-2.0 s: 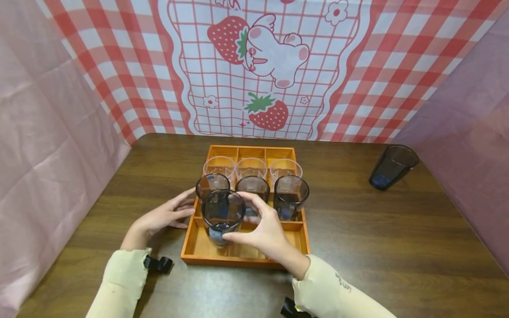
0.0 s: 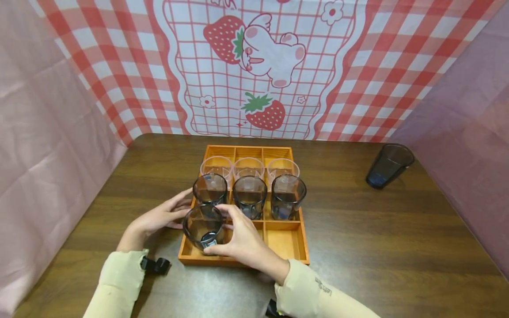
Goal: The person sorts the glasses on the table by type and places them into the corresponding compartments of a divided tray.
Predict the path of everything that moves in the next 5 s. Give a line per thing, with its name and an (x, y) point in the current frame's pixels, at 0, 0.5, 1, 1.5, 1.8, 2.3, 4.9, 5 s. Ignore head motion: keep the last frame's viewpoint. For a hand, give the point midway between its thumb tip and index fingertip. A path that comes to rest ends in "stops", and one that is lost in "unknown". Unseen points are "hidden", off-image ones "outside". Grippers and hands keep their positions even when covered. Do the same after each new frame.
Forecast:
dark tinted glass: (389, 166) (389, 166) (389, 166) (389, 166) (389, 166) (389, 166) (386, 173) (383, 175)
right hand: (217, 227) (234, 225) (275, 216) (335, 203) (369, 196) (396, 184) (399, 169) (397, 172)

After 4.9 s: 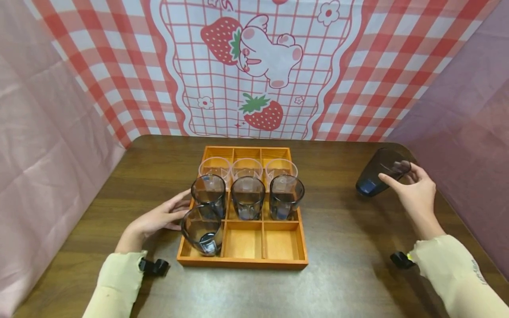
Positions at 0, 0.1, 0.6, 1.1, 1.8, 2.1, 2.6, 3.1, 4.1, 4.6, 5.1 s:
dark tinted glass: (383, 172) (380, 174) (369, 188) (352, 202) (308, 213) (286, 215) (258, 221) (254, 224) (247, 231) stops
right hand: (396, 169) (394, 171) (384, 185) (367, 199) (321, 209) (300, 211) (271, 218) (267, 222) (259, 230) (265, 213) (296, 193)

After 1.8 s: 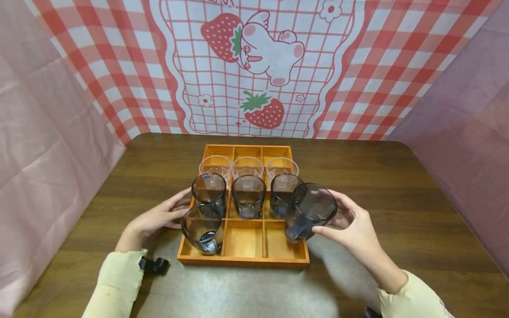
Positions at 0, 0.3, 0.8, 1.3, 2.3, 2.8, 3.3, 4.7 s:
dark tinted glass: (309, 212) (288, 215) (259, 220) (255, 224) (248, 231) stops
right hand: (323, 209) (301, 211) (272, 217) (268, 221) (260, 230) (266, 213) (297, 192) (332, 180)

